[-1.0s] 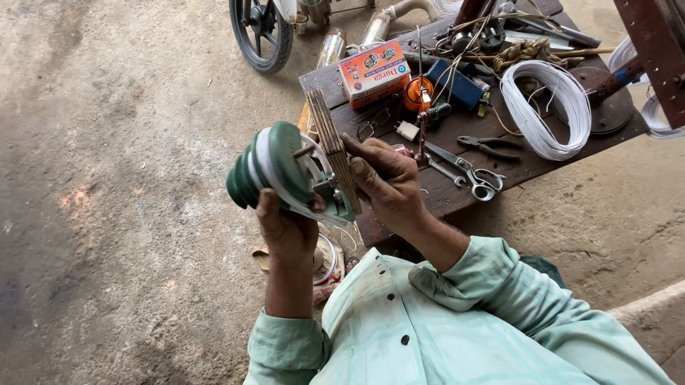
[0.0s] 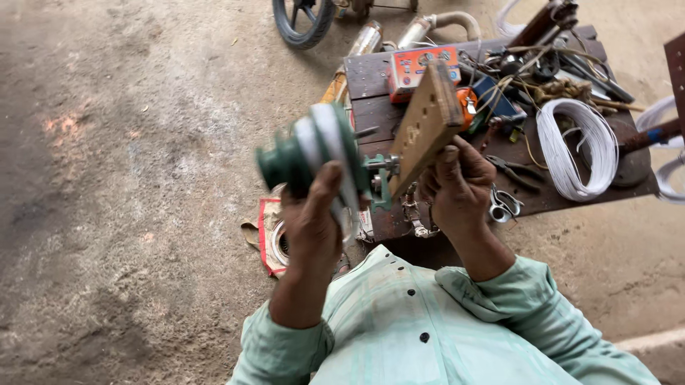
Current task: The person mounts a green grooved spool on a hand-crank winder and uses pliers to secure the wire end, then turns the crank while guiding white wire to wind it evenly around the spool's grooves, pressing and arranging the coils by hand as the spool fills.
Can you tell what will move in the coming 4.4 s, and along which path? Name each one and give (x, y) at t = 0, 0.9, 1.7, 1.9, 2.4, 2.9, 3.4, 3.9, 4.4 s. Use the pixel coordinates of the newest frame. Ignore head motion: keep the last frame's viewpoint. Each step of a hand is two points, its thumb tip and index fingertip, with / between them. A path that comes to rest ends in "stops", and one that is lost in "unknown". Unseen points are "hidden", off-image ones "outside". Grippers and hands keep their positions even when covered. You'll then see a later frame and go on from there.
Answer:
green grooved spool with white wire: (312, 158) (373, 137) (366, 140) stops
plywood plate: (425, 123) (413, 127) (414, 132) stops
left hand: (330, 175)/(326, 158) (389, 152)/(396, 141) (401, 176)/(393, 155) stops
right hand: (451, 154)/(434, 135) (440, 137)/(424, 123) (474, 264)/(469, 256) (483, 217)/(466, 205) (430, 130)/(431, 126) (428, 127)/(424, 121) (424, 143)/(425, 118) (426, 134)/(424, 126) (431, 124)/(428, 138)

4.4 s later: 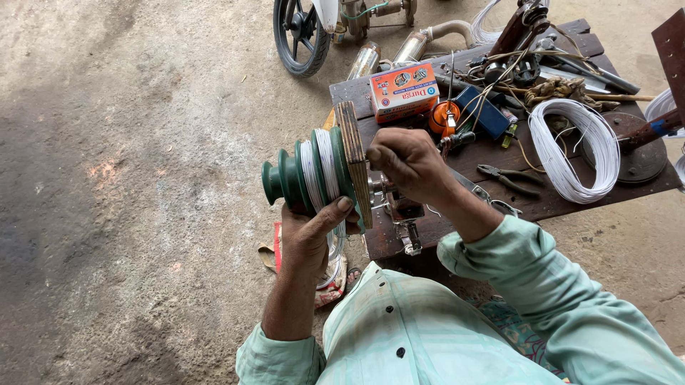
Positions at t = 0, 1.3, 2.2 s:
right hand: (372, 153)/(379, 164) (375, 170)/(373, 150) (374, 167)/(377, 155)

